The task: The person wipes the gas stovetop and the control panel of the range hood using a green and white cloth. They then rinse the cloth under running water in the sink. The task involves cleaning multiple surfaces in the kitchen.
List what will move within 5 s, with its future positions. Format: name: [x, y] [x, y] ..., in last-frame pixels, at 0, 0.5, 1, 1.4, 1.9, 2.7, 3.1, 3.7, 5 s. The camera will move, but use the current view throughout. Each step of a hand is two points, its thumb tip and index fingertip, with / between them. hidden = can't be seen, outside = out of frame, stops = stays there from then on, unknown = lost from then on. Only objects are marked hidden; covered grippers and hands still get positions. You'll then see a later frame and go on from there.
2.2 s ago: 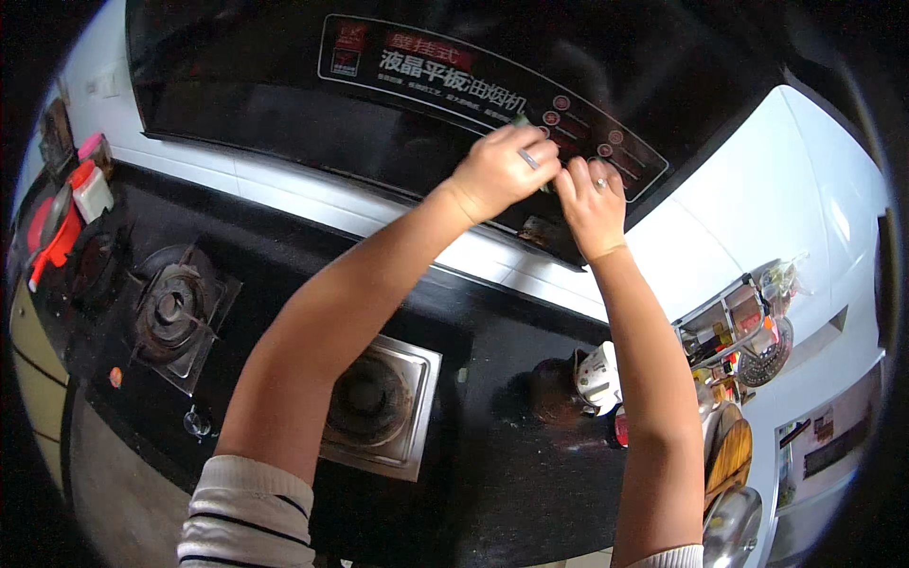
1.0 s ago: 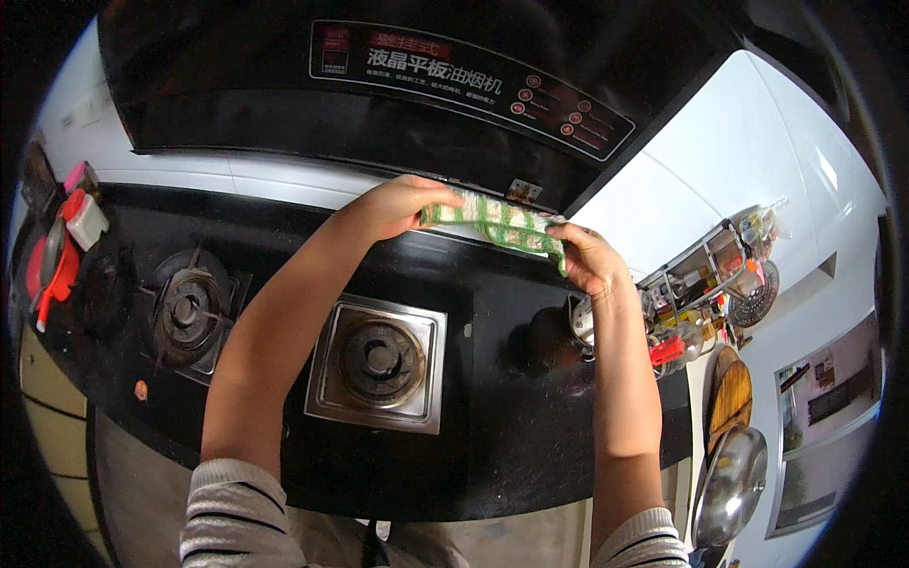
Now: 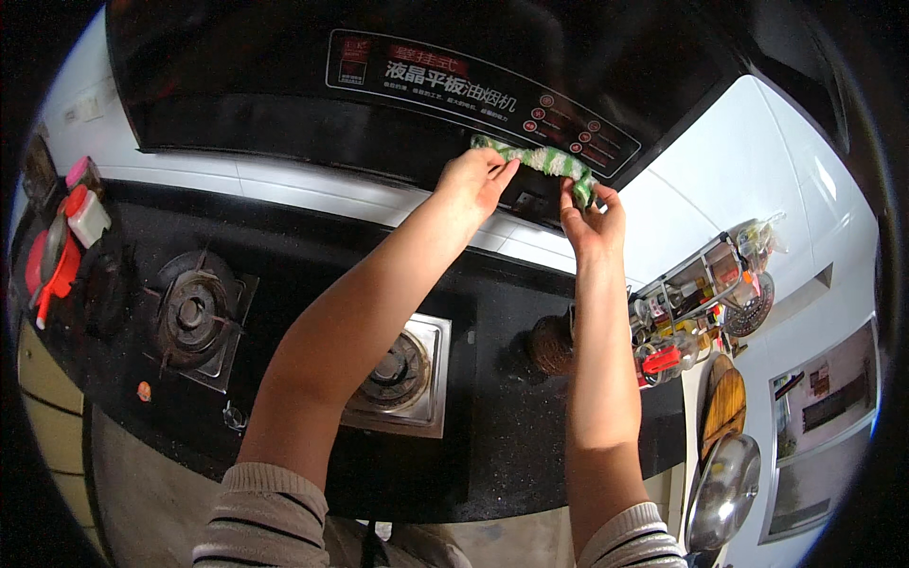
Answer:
green and white striped cloth: [540, 160] [483, 129] [227, 96] [147, 110] outside outside [653, 44] [179, 9] outside
left hand: [500, 152]/[500, 153] [440, 116]/[431, 122] [195, 93]/[191, 104] [136, 95]/[137, 100] outside [605, 23]/outside [650, 93]/[673, 57] [199, 37]/[187, 13] outside
right hand: [592, 185]/[583, 182] [539, 140]/[531, 136] [271, 89]/[268, 89] [164, 114]/[161, 81] [189, 2]/outside [613, 47]/[607, 10] [595, 133]/[666, 88] [184, 81]/[175, 23] outside

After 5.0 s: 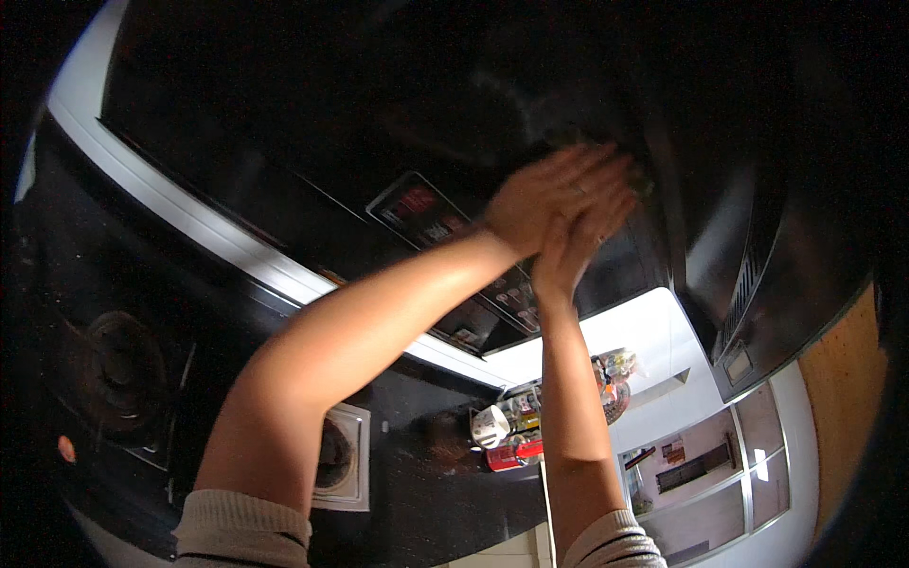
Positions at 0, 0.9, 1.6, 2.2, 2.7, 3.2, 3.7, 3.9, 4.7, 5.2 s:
green and white striped cloth: [604, 159] [306, 42] [548, 319] [722, 329] hidden hidden outside [707, 215] [608, 56] hidden
left hand: [586, 209]/[624, 175] [323, 120]/[304, 57] [523, 322]/[543, 311] [706, 269]/[740, 279] unknown
right hand: [555, 212]/[616, 183] [258, 151]/[309, 57] [562, 330]/[563, 325] [744, 392]/[720, 339] unknown

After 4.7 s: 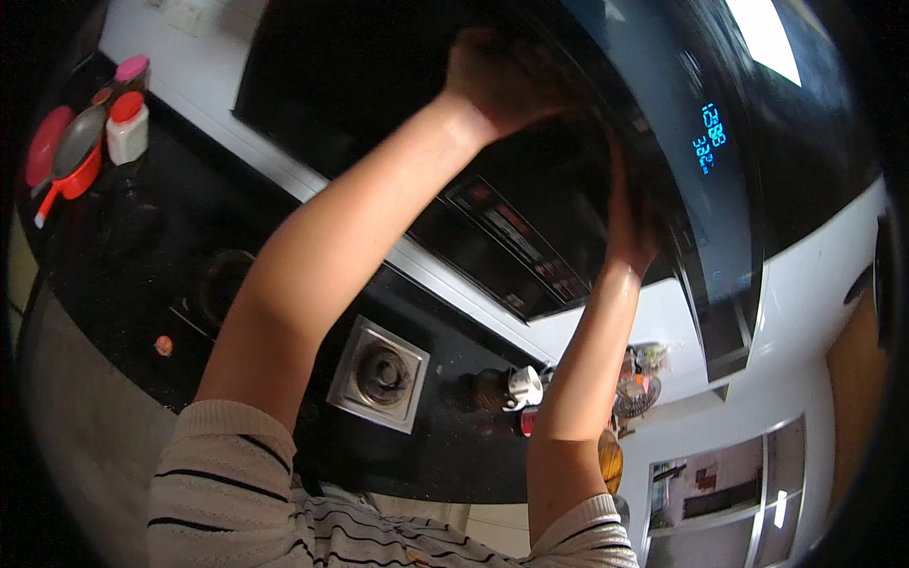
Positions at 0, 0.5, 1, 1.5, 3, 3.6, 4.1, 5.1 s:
green and white striped cloth: [596, 106] outside outside [533, 44] outside [231, 374] [140, 289] [125, 255]
left hand: [503, 19]/[559, 24] outside unknown
right hand: [662, 190]/[645, 154] outside outside [627, 152]/[600, 97] [448, 64]/[432, 8] [276, 385]/[279, 381] [174, 292]/[180, 294] [145, 247]/[160, 256]

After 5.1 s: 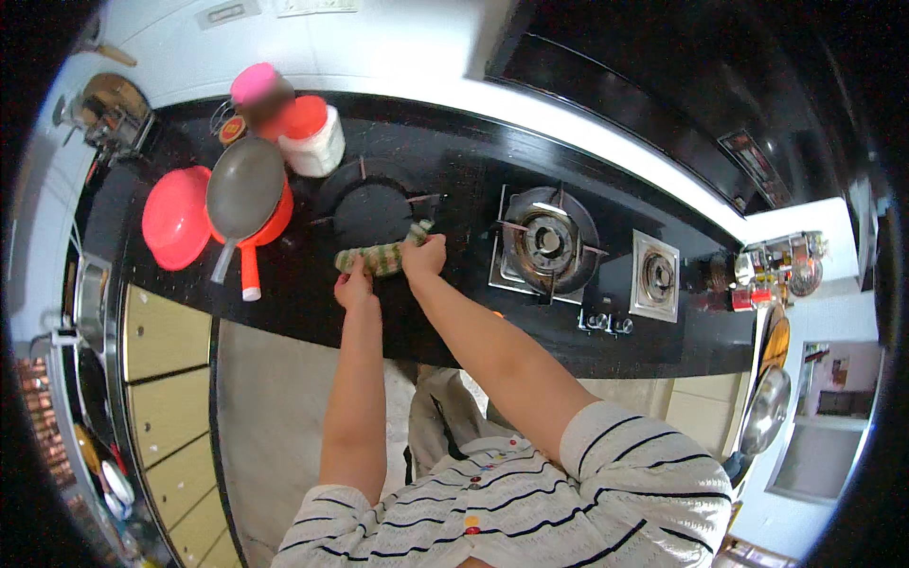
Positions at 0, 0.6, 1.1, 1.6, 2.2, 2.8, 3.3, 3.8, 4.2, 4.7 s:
green and white striped cloth: [381, 257] [463, 235] [645, 278] [640, 307] [640, 305] [639, 300] [673, 332] [632, 346] [482, 325] [352, 265]
black round burner grate: [371, 210] [469, 202] [668, 249] [657, 272] [654, 270] [650, 266] [660, 276] stops
left hand: [358, 256]/[353, 266] [429, 239]/[421, 239] [624, 267]/[610, 264] [623, 295]/[613, 295] [627, 298]/[616, 299] [634, 295]/[621, 295] [660, 333]/[662, 322] [624, 360]/[624, 351] [475, 344]/[477, 333] [350, 281]/[349, 274]
right hand: [405, 240]/[426, 240] [500, 224]/[525, 219] [666, 281]/[676, 284] [656, 305]/[662, 309] [657, 301]/[664, 304] [656, 296]/[664, 301] [668, 335]/[680, 326] [628, 360]/[632, 348] [491, 348]/[489, 332] [371, 276]/[364, 266]

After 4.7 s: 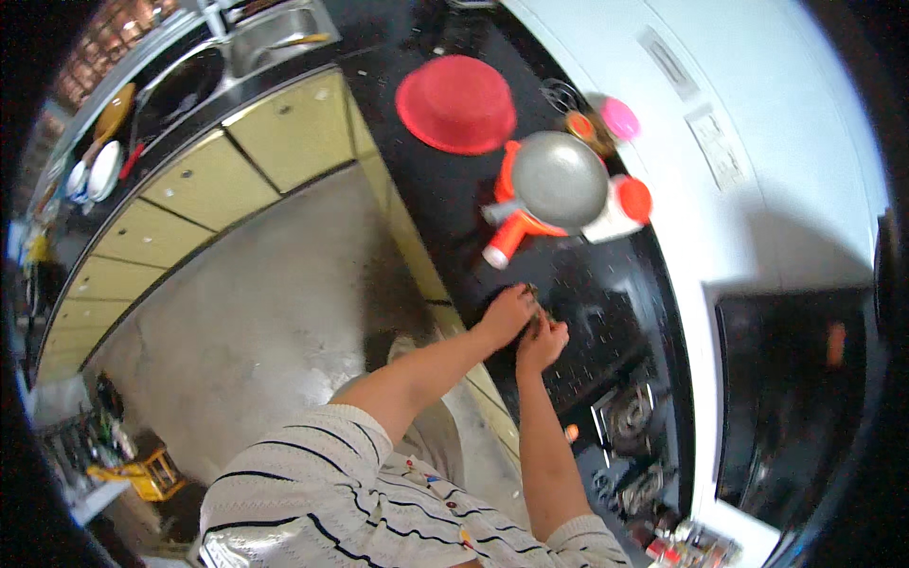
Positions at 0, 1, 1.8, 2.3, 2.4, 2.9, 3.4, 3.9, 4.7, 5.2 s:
green and white striped cloth: [537, 307] [185, 92] [185, 63] [187, 60] [189, 62] [192, 77] [206, 91] [194, 88] [204, 90] [196, 105]
small faucet lever: hidden [213, 5] [257, 20] [262, 22] [262, 20] [262, 20] hidden hidden hidden hidden
left hand: [526, 315]/[529, 309] [184, 95]/[181, 87] [176, 62]/[183, 62] [182, 60]/[186, 59] [185, 63]/[187, 62] [185, 88]/[188, 90] [198, 91]/[207, 85] [180, 97]/[189, 97] [188, 90]/[198, 92] [196, 108]/[195, 118]
right hand: [537, 327]/[542, 316] [197, 83]/[200, 77] [268, 23]/[269, 26] [272, 23]/[273, 31] [266, 32]/[265, 45] [192, 61]/[195, 60] [191, 78]/[200, 81] [193, 72]/[195, 70] [199, 79]/[207, 78] [201, 94]/[197, 95]

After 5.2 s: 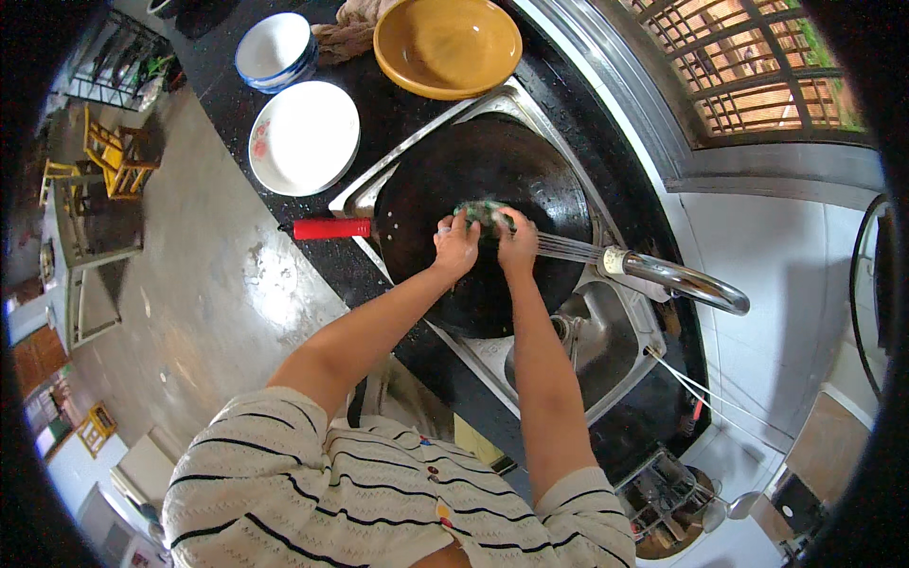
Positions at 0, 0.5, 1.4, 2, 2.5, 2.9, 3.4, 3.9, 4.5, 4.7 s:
green and white striped cloth: [486, 217] [514, 237] [484, 227] [492, 217] [484, 243] [488, 199] [503, 222] [501, 219] [477, 204] [484, 222]
left hand: [478, 227]/[467, 214] [510, 216]/[522, 225] [458, 260]/[454, 246] [479, 189]/[507, 202] [489, 214]/[502, 221] [461, 222]/[465, 197] [498, 202]/[511, 216] [502, 205]/[515, 231] [467, 230]/[475, 206] [469, 194]/[484, 206]
right hand: [503, 225]/[503, 213] [528, 199]/[523, 222] [513, 237]/[522, 224] [480, 231]/[485, 231] [489, 207]/[492, 219] [506, 232]/[506, 219] [516, 217]/[512, 213] [506, 214]/[514, 215] [507, 236]/[502, 218] [483, 234]/[483, 236]

